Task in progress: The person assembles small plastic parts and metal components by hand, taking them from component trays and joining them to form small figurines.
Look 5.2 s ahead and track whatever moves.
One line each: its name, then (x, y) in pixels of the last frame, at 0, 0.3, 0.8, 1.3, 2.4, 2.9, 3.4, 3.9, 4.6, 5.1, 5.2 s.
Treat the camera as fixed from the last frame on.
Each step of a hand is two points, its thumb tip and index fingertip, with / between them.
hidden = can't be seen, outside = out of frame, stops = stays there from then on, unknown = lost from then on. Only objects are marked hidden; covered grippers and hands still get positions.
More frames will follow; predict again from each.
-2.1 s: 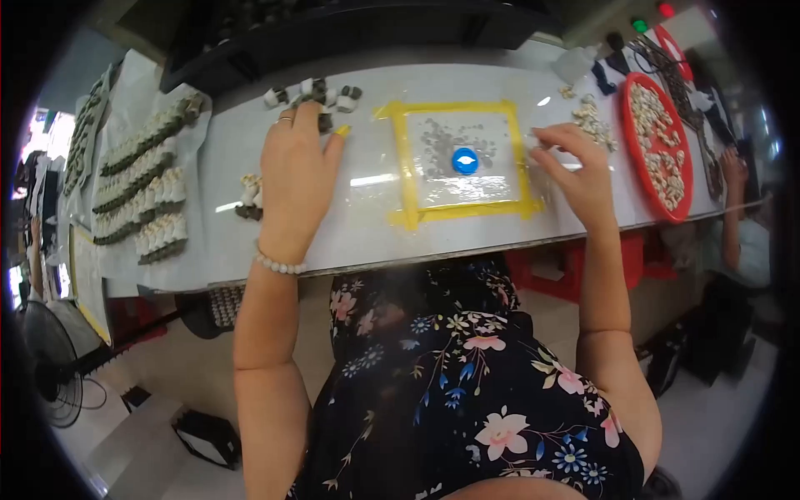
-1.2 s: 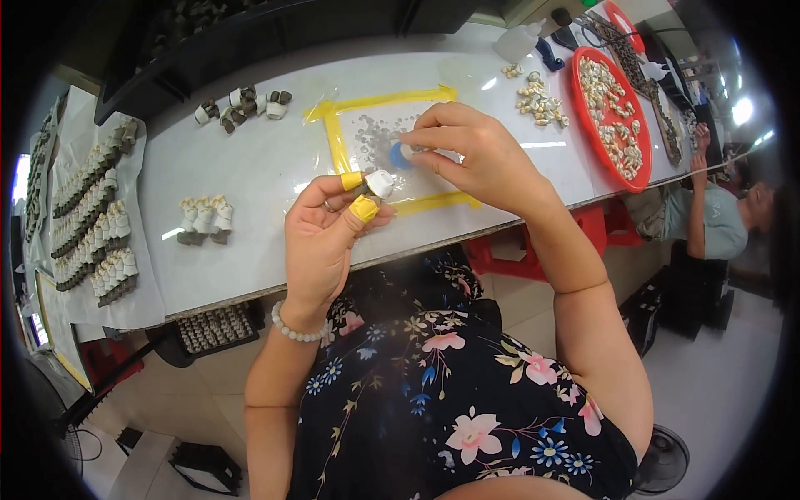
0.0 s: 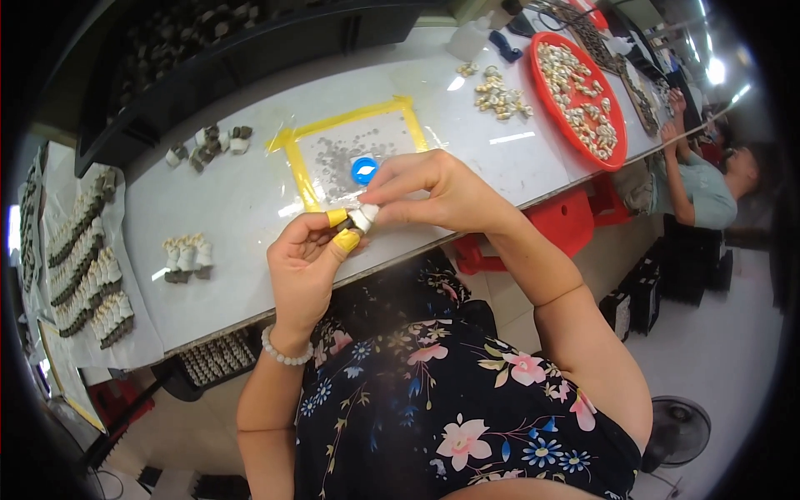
white and dark figurine body: (360, 220) (281, 257) (220, 261) stops
small white and gold figurine head: (371, 209) (284, 242) (226, 243) (219, 244) stops
white and dark figurine body: hidden hidden (174, 158) (175, 155) (285, 210) (334, 209) (346, 208) (351, 217) (246, 262) (235, 263) (234, 264)
small white and gold figurine head: hidden hidden hidden (449, 102) (371, 166) (368, 166) (365, 188) (361, 205) (252, 242) (237, 245) (237, 245)
left hand: (348, 236)/(343, 220) (283, 279)/(275, 266) (226, 289)/(210, 278) (205, 185)/(188, 159) (290, 223)/(277, 194) (338, 228)/(320, 194) (339, 226)/(329, 197) (340, 232)/(333, 210) (255, 289)/(239, 278) (245, 273)/(214, 269) (244, 272)/(204, 267)
right hand: (386, 220)/(368, 201) (460, 88)/(460, 73) (466, 88)/(467, 73) (448, 111)/(446, 94) (382, 172)/(365, 157) (378, 173)/(361, 157) (377, 200)/(355, 177) (370, 220)/(345, 196) (421, 197)/(409, 164) (433, 195)/(424, 168) (431, 195)/(423, 168)

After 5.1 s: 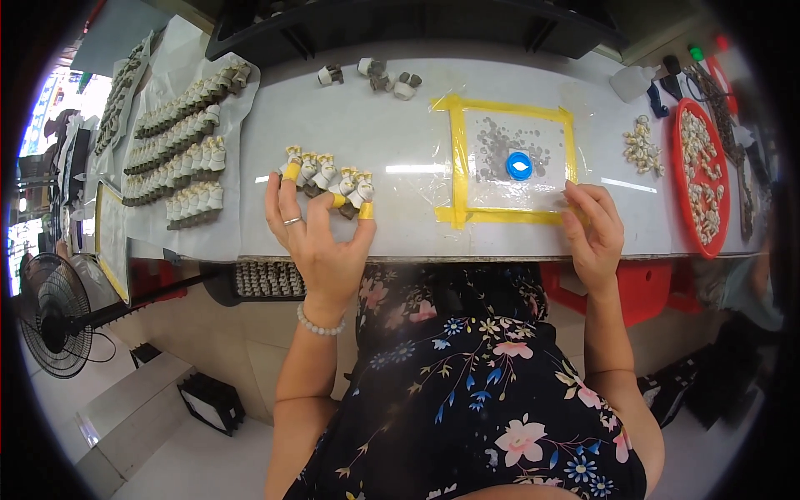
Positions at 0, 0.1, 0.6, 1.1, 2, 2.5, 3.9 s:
white and dark figurine body: (358, 199) (356, 199) (357, 200) (359, 202) (360, 211) (364, 214) (353, 209)
small white and gold figurine head: (365, 182) (365, 183) (364, 183) (366, 184) (373, 195) (378, 200) (365, 191)
left hand: (364, 212)/(335, 195) (363, 210)/(326, 190) (364, 213)/(305, 179) (367, 215)/(310, 182) (357, 231)/(342, 225) (362, 230)/(348, 216) (290, 202)/(266, 181)

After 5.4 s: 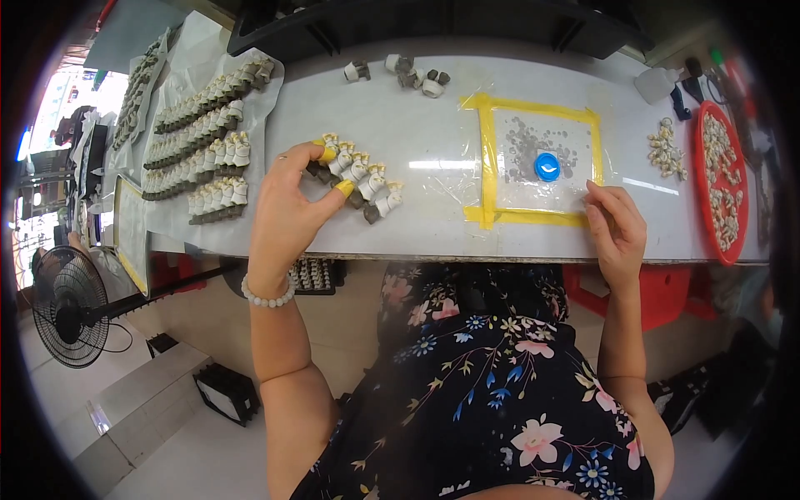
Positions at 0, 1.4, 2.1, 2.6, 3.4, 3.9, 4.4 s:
white and dark figurine body: (368, 189) (368, 189) (368, 189) (310, 197) (173, 213) hidden hidden
small white and gold figurine head: (378, 172) (378, 172) (378, 172) (309, 179) (174, 204) hidden hidden
white and dark figurine body: (381, 206) (381, 206) (381, 206) (320, 208) (167, 219) hidden hidden
small white and gold figurine head: (395, 190) (395, 190) (395, 190) (323, 188) (167, 209) hidden hidden
white figurine with gold head: (324, 154) (182, 210) hidden hidden hidden hidden hidden
white figurine with gold head: (339, 161) (192, 206) hidden hidden hidden hidden hidden
white figurine with gold head: (354, 172) (201, 203) hidden hidden hidden hidden hidden
left hand: (338, 188)/(322, 154) (191, 211)/(176, 204) (248, 218)/(214, 206) (319, 221)/(293, 198) (177, 220)/(169, 206) (172, 203)/(160, 209) (164, 198)/(161, 208)

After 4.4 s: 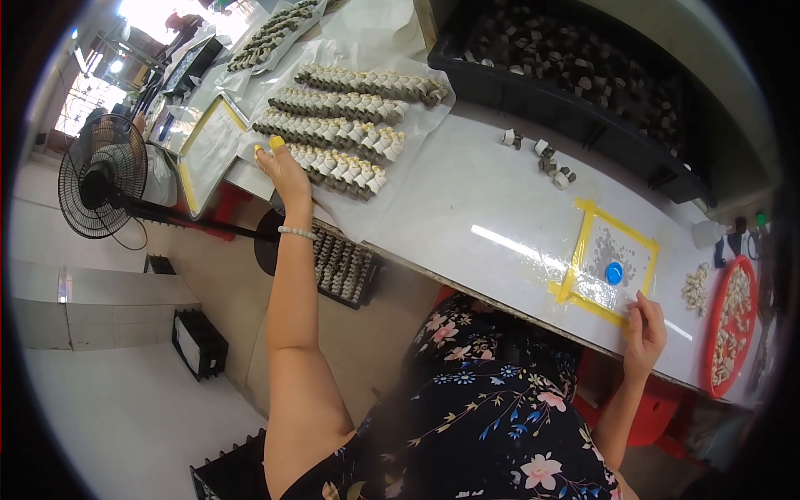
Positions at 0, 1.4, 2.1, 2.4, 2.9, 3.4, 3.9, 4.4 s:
white and dark figurine body: hidden hidden (538, 162) (538, 162) (538, 162) (516, 162) (547, 248) (568, 267)
left hand: (274, 142)/(258, 148) (387, 189)/(329, 131) (421, 184)/(398, 125) (427, 176)/(402, 125) (454, 167)/(444, 135) (515, 172)/(528, 155) (550, 258)/(555, 234) (568, 274)/(572, 254)
right hand: (634, 312)/(637, 294) (633, 311)/(635, 295) (630, 313)/(633, 296) (628, 315)/(632, 298) (627, 315)/(632, 298) (683, 319)/(693, 305) (678, 299)/(679, 287) (663, 294)/(673, 284)

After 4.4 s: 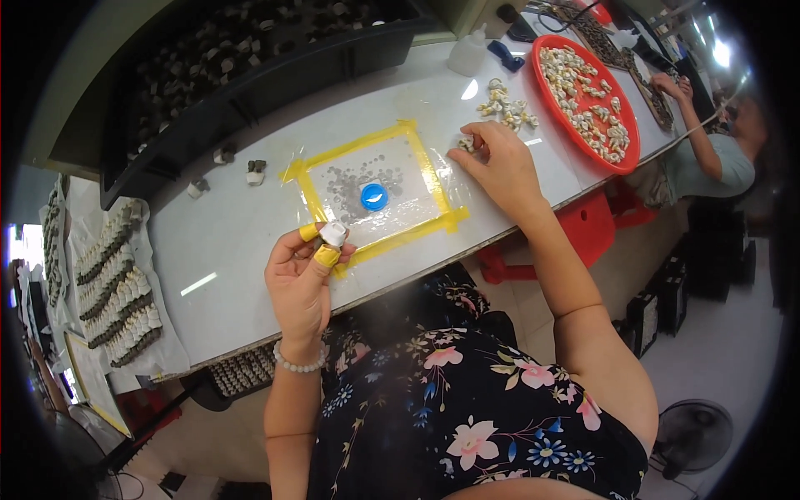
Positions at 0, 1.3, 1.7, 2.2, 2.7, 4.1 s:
white and dark figurine body: (332, 234) (347, 233) (349, 230) (351, 232) (364, 231) (141, 248)
small white and gold figurine head: (466, 145) (378, 189) (368, 204) (356, 223) (369, 225) (138, 237)
left hand: (326, 248)/(318, 226) (335, 250)/(326, 226) (338, 249)/(329, 226) (340, 249)/(333, 229) (345, 253)/(339, 238) (146, 256)/(131, 253)
right hand: (466, 150)/(468, 132) (390, 195)/(379, 179) (379, 211)/(363, 192) (371, 227)/(350, 211) (388, 227)/(362, 203) (437, 187)/(420, 156)

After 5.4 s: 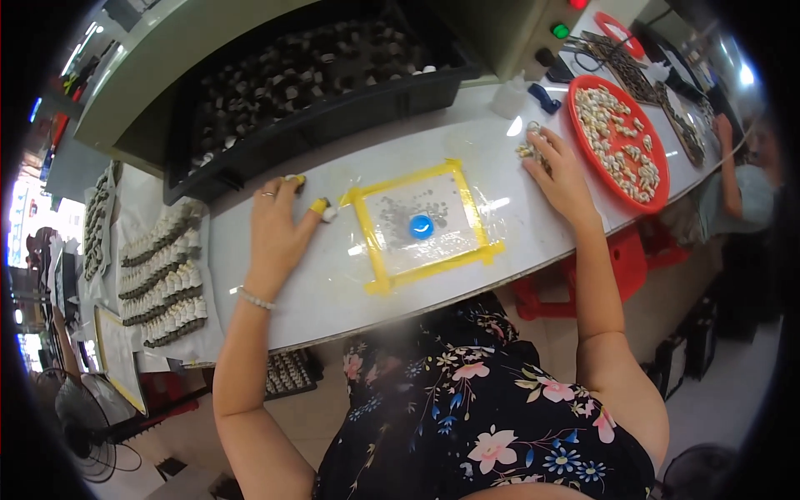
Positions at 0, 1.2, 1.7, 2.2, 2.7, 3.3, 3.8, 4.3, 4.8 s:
handful of white and dark figurine bodies: hidden hidden (300, 92) (299, 75) (290, 66) (268, 191) (257, 239) (261, 238) (285, 243)
left hand: (321, 212)/(300, 188) (297, 108)/(275, 67) (295, 125)/(290, 77) (313, 96)/(306, 68) (313, 85)/(305, 63) (302, 208)/(267, 151) (295, 242)/(248, 207) (294, 262)/(237, 224) (487, 417)/(500, 369)
right hand: (530, 165)/(533, 138) (325, 90)/(332, 87) (287, 77)/(296, 82) (289, 60)/(288, 74) (297, 40)/(286, 49) (270, 143)/(270, 135) (258, 229)/(247, 204) (285, 231)/(284, 195) (564, 151)/(579, 127)

